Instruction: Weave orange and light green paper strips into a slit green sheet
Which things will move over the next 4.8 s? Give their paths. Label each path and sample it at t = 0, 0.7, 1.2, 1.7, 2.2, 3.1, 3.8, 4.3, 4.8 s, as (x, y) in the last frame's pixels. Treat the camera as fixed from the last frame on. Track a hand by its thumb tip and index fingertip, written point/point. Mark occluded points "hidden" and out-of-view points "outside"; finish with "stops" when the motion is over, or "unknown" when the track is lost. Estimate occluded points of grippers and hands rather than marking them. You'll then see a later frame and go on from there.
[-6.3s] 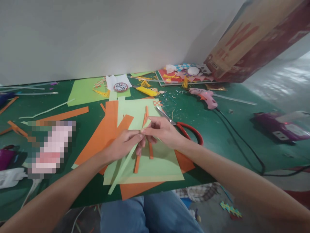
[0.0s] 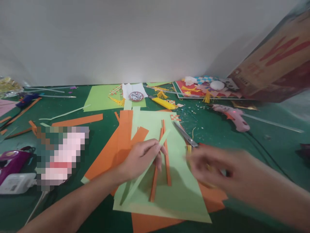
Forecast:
folded light green paper strip: (149, 164) (153, 162) (152, 163) (153, 160) (153, 157) (156, 144) (159, 138) (159, 136) (161, 135)
left hand: (160, 144)/(163, 157) (159, 144)/(160, 157) (159, 148)/(160, 160) (158, 143)/(161, 155) (158, 141)/(160, 154) (160, 140)/(159, 148) stops

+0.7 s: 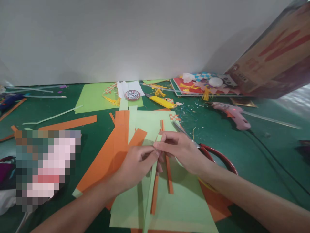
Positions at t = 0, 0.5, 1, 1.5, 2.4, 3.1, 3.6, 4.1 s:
folded light green paper strip: (154, 173) (153, 174) (153, 170) (153, 166) (156, 152) (159, 144) (160, 142) (161, 141)
left hand: (159, 151)/(161, 166) (159, 155)/(161, 169) (158, 150)/(162, 164) (158, 147)/(161, 162) (161, 146)/(160, 155) stops
right hand: (153, 143)/(163, 151) (163, 129)/(171, 138) (161, 137)/(168, 146) (159, 139)/(169, 146) (161, 137)/(171, 144) (161, 135)/(172, 143) (161, 135)/(170, 143) (161, 135)/(170, 145)

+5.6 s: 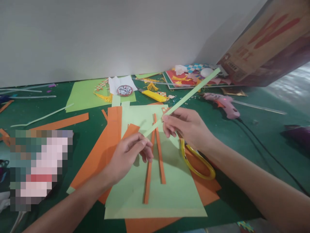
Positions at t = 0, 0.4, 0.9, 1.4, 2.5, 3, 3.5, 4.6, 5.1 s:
folded light green paper strip: (177, 106) (172, 111) (174, 110) (174, 109) (182, 104) (175, 105) (152, 136) (152, 144) (147, 145)
left hand: (145, 138)/(150, 148) (149, 138)/(150, 149) (148, 139)/(150, 150) (150, 139)/(151, 150) (144, 136)/(147, 144) (147, 137)/(148, 151) (153, 142)/(151, 155) (154, 146)/(151, 162) (150, 144)/(151, 157)
right hand: (160, 117)/(172, 129) (151, 131)/(160, 139) (150, 134)/(156, 139) (149, 135)/(155, 140) (154, 124)/(164, 134) (154, 123)/(167, 130) (148, 139)/(161, 142) (155, 126)/(169, 133) (149, 141)/(155, 143)

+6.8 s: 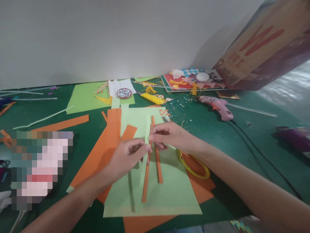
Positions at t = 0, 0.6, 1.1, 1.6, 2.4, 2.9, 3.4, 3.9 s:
folded light green paper strip: (146, 146) (158, 145) (160, 154) stops
wide orange paper strip: (124, 138) (124, 138) (114, 167) (116, 157) (142, 159) (144, 157) (144, 156) (139, 160)
left hand: (149, 145)/(149, 156) (126, 124)/(127, 125) (128, 139)/(133, 130) (127, 132)/(133, 121) (144, 137)/(141, 148) (145, 137)/(140, 146) (145, 136)/(139, 145) (147, 138)/(151, 140)
right hand: (148, 140)/(153, 144) (155, 125)/(164, 134) (154, 126)/(156, 128) (154, 127)/(153, 129) (148, 127)/(160, 137) (149, 126)/(161, 133) (153, 123)/(160, 127) (152, 128)/(159, 131)

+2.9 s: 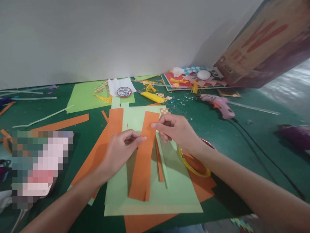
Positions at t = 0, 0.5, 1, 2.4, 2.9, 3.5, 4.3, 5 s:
wide orange paper strip: (145, 155) (144, 154) (139, 159) (136, 162) (143, 148) (138, 167) (134, 171) (133, 176)
left hand: (145, 136)/(140, 145) (145, 134)/(140, 143) (147, 137)/(151, 139) (150, 143)/(144, 149) (151, 145)/(147, 133) (159, 151)/(155, 153) (153, 143)/(153, 156) (152, 145)/(151, 160)
right hand: (150, 125)/(162, 131) (154, 121)/(160, 125) (152, 126)/(159, 129) (146, 130)/(149, 137) (152, 122)/(160, 132) (143, 133)/(152, 141) (144, 133)/(150, 141) (143, 136)/(155, 144)

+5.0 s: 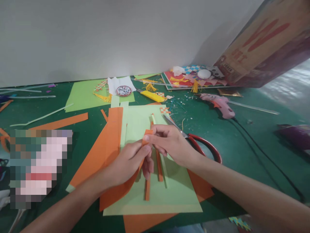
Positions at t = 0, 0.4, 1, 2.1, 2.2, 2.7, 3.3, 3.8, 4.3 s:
wide orange paper strip: (131, 176) (132, 176) (129, 175) (134, 171) (136, 171) (136, 173) (137, 171) (139, 169) (141, 162)
left hand: (151, 144)/(150, 160) (151, 145)/(150, 163) (150, 144)/(148, 160) (151, 146)/(149, 163) (152, 147)/(149, 164) (153, 149)/(152, 164) (153, 147)/(149, 163) (154, 150)/(152, 167) (152, 148)/(148, 165)

